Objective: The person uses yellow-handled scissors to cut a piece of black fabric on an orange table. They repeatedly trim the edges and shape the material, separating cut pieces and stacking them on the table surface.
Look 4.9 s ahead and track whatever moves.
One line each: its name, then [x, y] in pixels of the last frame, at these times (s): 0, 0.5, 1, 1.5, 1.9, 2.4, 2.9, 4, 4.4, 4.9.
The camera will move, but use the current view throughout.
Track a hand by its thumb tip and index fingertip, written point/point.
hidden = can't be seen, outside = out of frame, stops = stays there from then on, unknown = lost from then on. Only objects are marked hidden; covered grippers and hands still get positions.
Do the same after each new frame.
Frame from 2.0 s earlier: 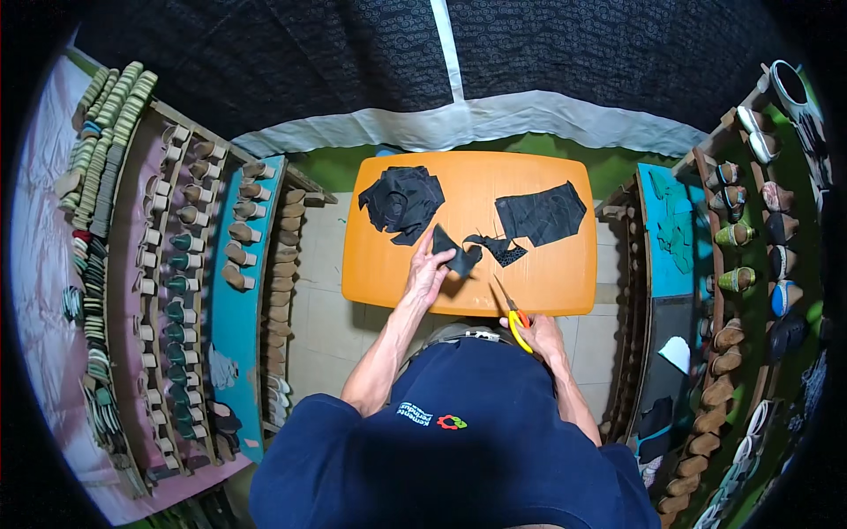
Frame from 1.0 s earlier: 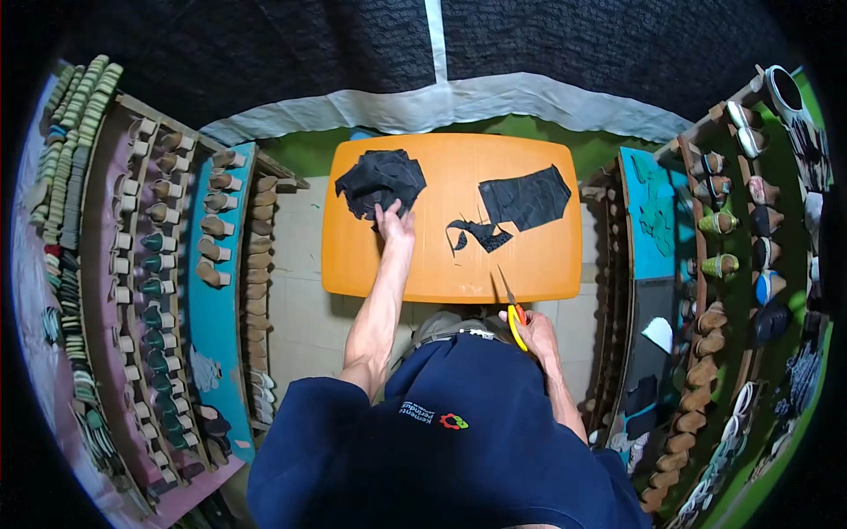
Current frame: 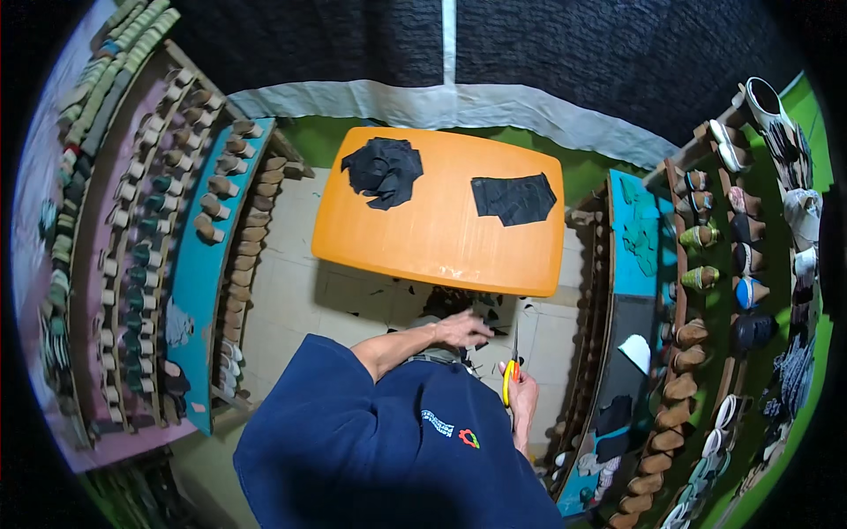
yellow and orange handled scissors: [513, 364] [471, 290] [447, 237] [443, 236] [443, 236] [443, 236] [443, 236] [435, 234] [439, 246] [481, 331]
left hand: [479, 341]/[489, 332] [395, 262]/[395, 250] [372, 229]/[379, 219] [378, 215]/[387, 193] [367, 173]/[372, 170] [372, 178]/[368, 154] [353, 183]/[357, 167] [348, 228]/[337, 199] [353, 243]/[349, 222] [390, 251]/[381, 230]
right hand: [502, 367]/[512, 382] [463, 302]/[481, 295] [442, 254]/[455, 247] [418, 206]/[431, 195] [399, 185]/[408, 185] [394, 176]/[409, 166] [377, 183]/[380, 174] [424, 258]/[444, 244] [427, 260]/[443, 261] [467, 342]/[480, 344]

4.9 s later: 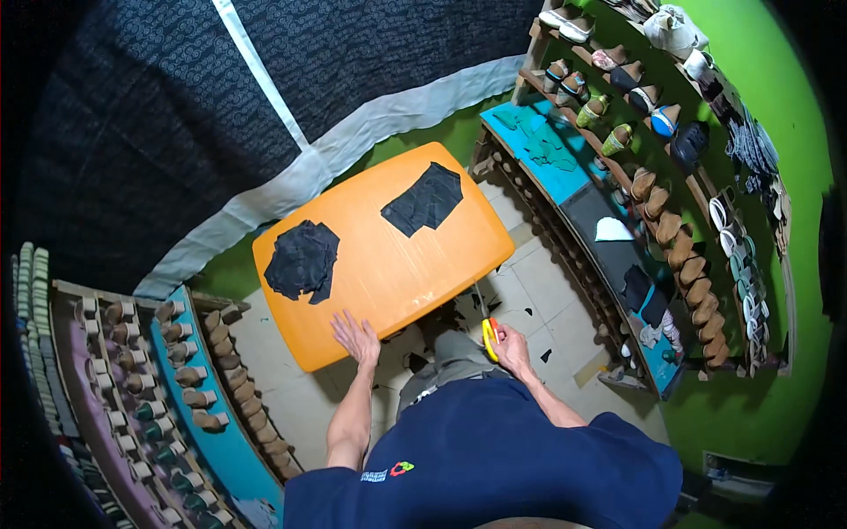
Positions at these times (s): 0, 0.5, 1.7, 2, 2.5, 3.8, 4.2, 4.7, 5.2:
yellow and orange handled scissors: [487, 321] [545, 284] [528, 244] [484, 259] [470, 263] [469, 267] [471, 267] [469, 261] [468, 254]
black fabric sheet with traced outline: [423, 200] [423, 200] [426, 198] [380, 230] [388, 232] [429, 239] stops
left hand: [365, 320]/[344, 311] [442, 265]/[418, 253] [411, 221]/[399, 226] [368, 254]/[355, 257] [413, 240]/[404, 234] [453, 253]/[436, 250] [449, 254]/[434, 251] [454, 255]/[438, 252] [457, 256]/[442, 254]
right hand: [485, 339]/[495, 331] [545, 298]/[551, 291] [528, 252]/[533, 246] [484, 271]/[500, 269] [464, 259]/[468, 286] [465, 261]/[475, 287] [466, 264]/[480, 284] [465, 258]/[478, 278] [461, 252]/[474, 273]

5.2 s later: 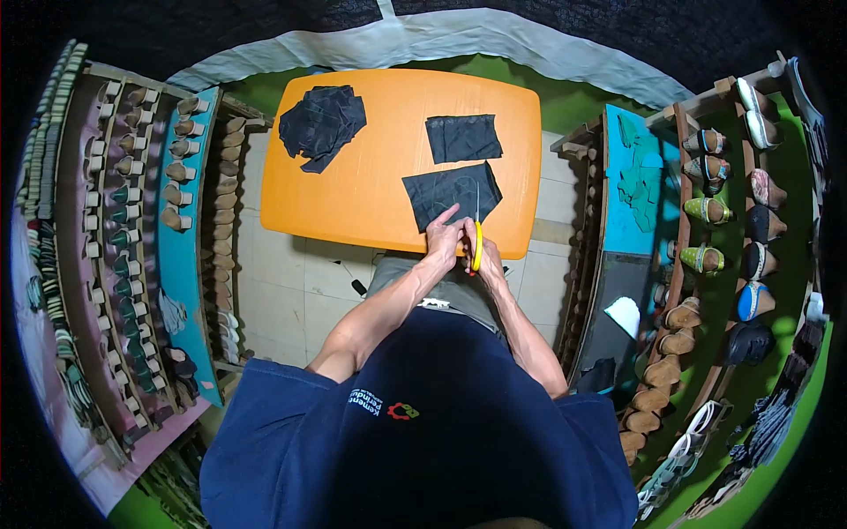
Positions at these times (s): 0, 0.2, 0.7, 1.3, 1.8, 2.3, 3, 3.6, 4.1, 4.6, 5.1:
yellow and orange handled scissors: [478, 227] [477, 229] [482, 231] [486, 198] [498, 200] [490, 205] [482, 224] [486, 211] [492, 209] [480, 217] [478, 212]
black fabric sheet with traced outline: [451, 194] [449, 196] [464, 154] [457, 95] [459, 85] [455, 141] [453, 189] [457, 173] [458, 165] [461, 167] [451, 165]
left hand: [467, 221]/[457, 206] [463, 214]/[453, 203] [461, 191]/[453, 158] [451, 150]/[442, 99] [454, 144]/[444, 91] [458, 174]/[448, 140] [455, 202]/[444, 174] [453, 192]/[443, 156] [452, 185]/[447, 148] [439, 175]/[434, 158] [461, 177]/[451, 157]
right hand: [471, 223]/[469, 249] [470, 224]/[470, 251] [488, 235]/[464, 243] [481, 212]/[467, 212] [486, 218]/[483, 221] [494, 211]/[471, 226] [484, 221]/[474, 247] [485, 209]/[473, 235] [488, 207]/[479, 235] [475, 216]/[472, 244] [476, 211]/[470, 239]

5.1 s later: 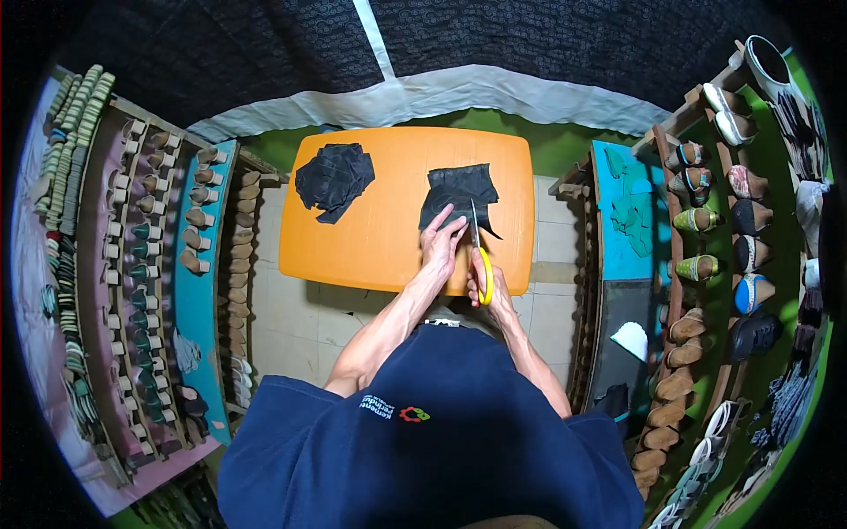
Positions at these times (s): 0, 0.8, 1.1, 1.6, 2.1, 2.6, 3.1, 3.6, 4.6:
yellow and orange handled scissors: [479, 251] [483, 256] [484, 258] [481, 257] [479, 260] [478, 261] [474, 265] stops
black fabric sheet with traced outline: [454, 212] [456, 201] [456, 200] [458, 207] [452, 205] [453, 210] [450, 217] [450, 227] [448, 229]
left hand: [463, 221]/[454, 204] [450, 216]/[461, 193] [451, 216]/[462, 193] [456, 226]/[466, 195] [449, 220]/[460, 195] [449, 224]/[461, 199] [443, 227]/[459, 202] [443, 238]/[461, 215] [438, 229]/[452, 211]
right hand: [477, 250]/[474, 277] [478, 264]/[491, 287] [478, 266]/[491, 287] [475, 266]/[485, 287] [474, 268]/[486, 289] [475, 270]/[487, 290] [477, 268]/[479, 293] stops

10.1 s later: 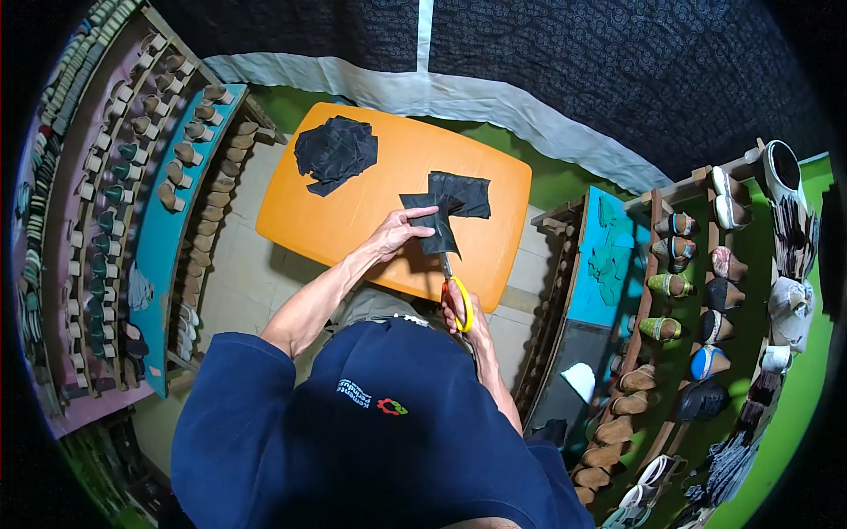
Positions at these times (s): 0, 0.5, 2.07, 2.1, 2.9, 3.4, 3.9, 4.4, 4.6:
yellow and orange handled scissors: [449, 278] [451, 276] [450, 272] [449, 273] [447, 259] [428, 294] [483, 238] [477, 234] [485, 229]
black fabric sheet with traced outline: [429, 224] [431, 229] [439, 239] [438, 240] [432, 232] [384, 170] [344, 147] hidden hidden
curved black fabric strip: hidden hidden hidden hidden [457, 221] [457, 221] [453, 234] stops
left hand: [432, 235]/[438, 211] [436, 245]/[441, 215] [439, 255]/[440, 223] [439, 255]/[440, 224] [435, 250]/[438, 220] [382, 181]/[371, 152] [431, 233]/[452, 223] [416, 223]/[421, 203] [421, 243]/[424, 228]
right hand: [450, 279]/[446, 306] [448, 276]/[447, 303] [444, 268]/[437, 294] [444, 268]/[437, 294] [441, 255]/[438, 281] [421, 305]/[439, 311] [448, 248]/[463, 249] [440, 249]/[457, 244] [446, 242]/[465, 239]

